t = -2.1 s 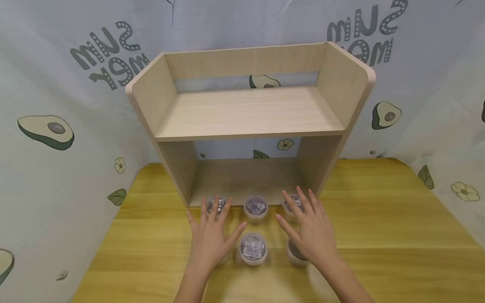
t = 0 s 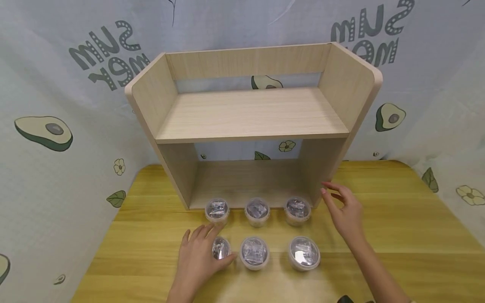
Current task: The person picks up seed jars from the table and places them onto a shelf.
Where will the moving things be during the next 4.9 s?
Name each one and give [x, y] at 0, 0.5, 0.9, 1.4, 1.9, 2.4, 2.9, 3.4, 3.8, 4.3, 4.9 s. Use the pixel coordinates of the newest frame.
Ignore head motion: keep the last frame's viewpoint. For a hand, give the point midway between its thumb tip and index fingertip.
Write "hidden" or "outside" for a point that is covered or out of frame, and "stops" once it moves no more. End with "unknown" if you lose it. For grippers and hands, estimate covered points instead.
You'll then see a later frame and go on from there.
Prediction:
clear seed jar with purple label: [218, 252] [218, 252] [218, 252] [218, 252] [219, 252] [219, 252] [219, 252] [218, 250] [217, 246] [215, 240] [214, 229]
left hand: [237, 242] [238, 242] [235, 247] [236, 251] [237, 251] [237, 251] [237, 251] [236, 248] [235, 245] [235, 240] [233, 230]
right hand: [334, 189] [340, 185] [336, 184] [335, 181] stops

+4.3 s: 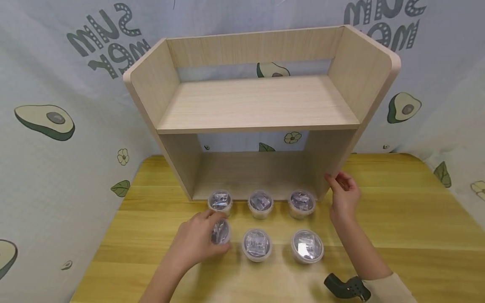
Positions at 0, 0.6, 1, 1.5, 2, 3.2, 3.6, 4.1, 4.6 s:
clear seed jar with purple label: [217, 233] [216, 223] [210, 210] [208, 204] [208, 201] [199, 178] [193, 169] [178, 148] [171, 129]
left hand: [237, 234] [235, 224] [228, 213] [227, 206] [227, 203] [218, 181] [213, 170] [200, 149] [189, 125]

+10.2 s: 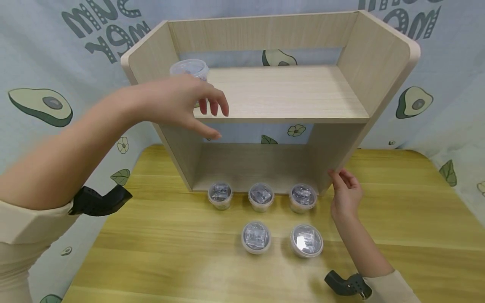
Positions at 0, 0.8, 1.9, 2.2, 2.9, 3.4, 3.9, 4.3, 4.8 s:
left hand: [229, 127] [236, 163] [242, 187] [243, 193] [255, 209] [258, 221] [263, 229] [270, 239] [275, 244]

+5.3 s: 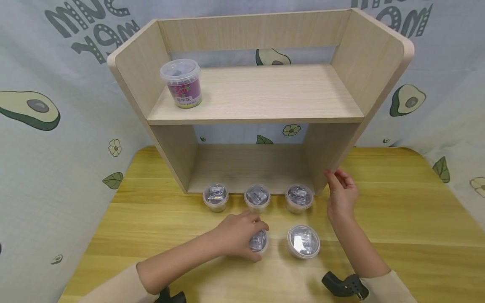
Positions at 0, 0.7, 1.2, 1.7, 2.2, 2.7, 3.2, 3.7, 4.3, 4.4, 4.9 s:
clear seed jar with purple label: [254, 241] [254, 241] [253, 241] [250, 241] [247, 234] [250, 234] [252, 229] [252, 227] [256, 217] [256, 215] [255, 199]
left hand: [273, 246] [271, 245] [270, 245] [268, 245] [266, 238] [268, 239] [271, 234] [271, 233] [273, 224] [274, 223] [274, 205]

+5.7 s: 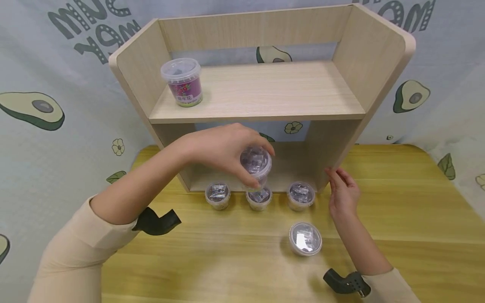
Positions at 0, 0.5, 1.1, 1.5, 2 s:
clear seed jar with purple label: [255, 166] [254, 152] [249, 132] hidden hidden
left hand: [273, 172] [274, 159] [271, 136] unknown

